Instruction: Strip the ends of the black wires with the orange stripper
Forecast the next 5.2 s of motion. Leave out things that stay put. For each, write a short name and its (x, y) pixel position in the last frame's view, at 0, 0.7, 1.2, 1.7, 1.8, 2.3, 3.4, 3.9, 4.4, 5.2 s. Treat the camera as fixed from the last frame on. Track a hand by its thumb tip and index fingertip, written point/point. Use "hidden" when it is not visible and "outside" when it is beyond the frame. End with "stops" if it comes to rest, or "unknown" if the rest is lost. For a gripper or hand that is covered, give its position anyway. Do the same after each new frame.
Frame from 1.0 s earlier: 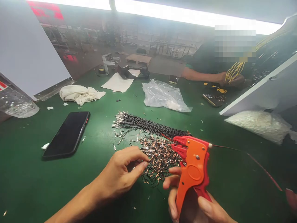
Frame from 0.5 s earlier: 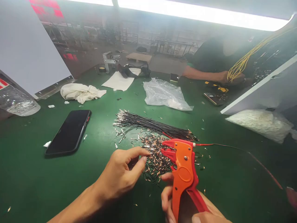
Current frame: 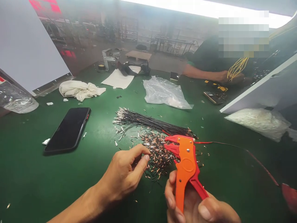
orange and red wire stripper: (187, 165) (190, 166) (183, 174) (178, 175) (176, 175) (181, 172) (177, 180) hidden hidden (191, 165)
short black wire piece: hidden hidden (153, 164) (154, 166) (156, 171) (156, 172) (161, 175) (163, 175) (164, 175) (162, 171)
left hand: (155, 157)/(156, 164) (157, 161)/(157, 168) (158, 167)/(163, 172) (159, 167)/(160, 179) (160, 170)/(162, 181) (159, 169)/(159, 183) (170, 177)/(167, 195) (169, 178)/(167, 197) (169, 177)/(170, 190) (168, 170)/(167, 179)
right hand: (220, 217)/(186, 181) (213, 212)/(181, 176) outside/(171, 183) unknown

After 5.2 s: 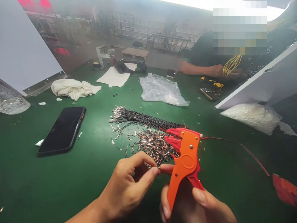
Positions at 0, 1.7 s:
orange and red wire stripper: (187, 161) (183, 189)
short black wire piece: (158, 168) (144, 153)
left hand: (165, 167)/(163, 175) (151, 145)/(145, 157)
right hand: (204, 190)/(171, 170) (176, 177)/(161, 206)

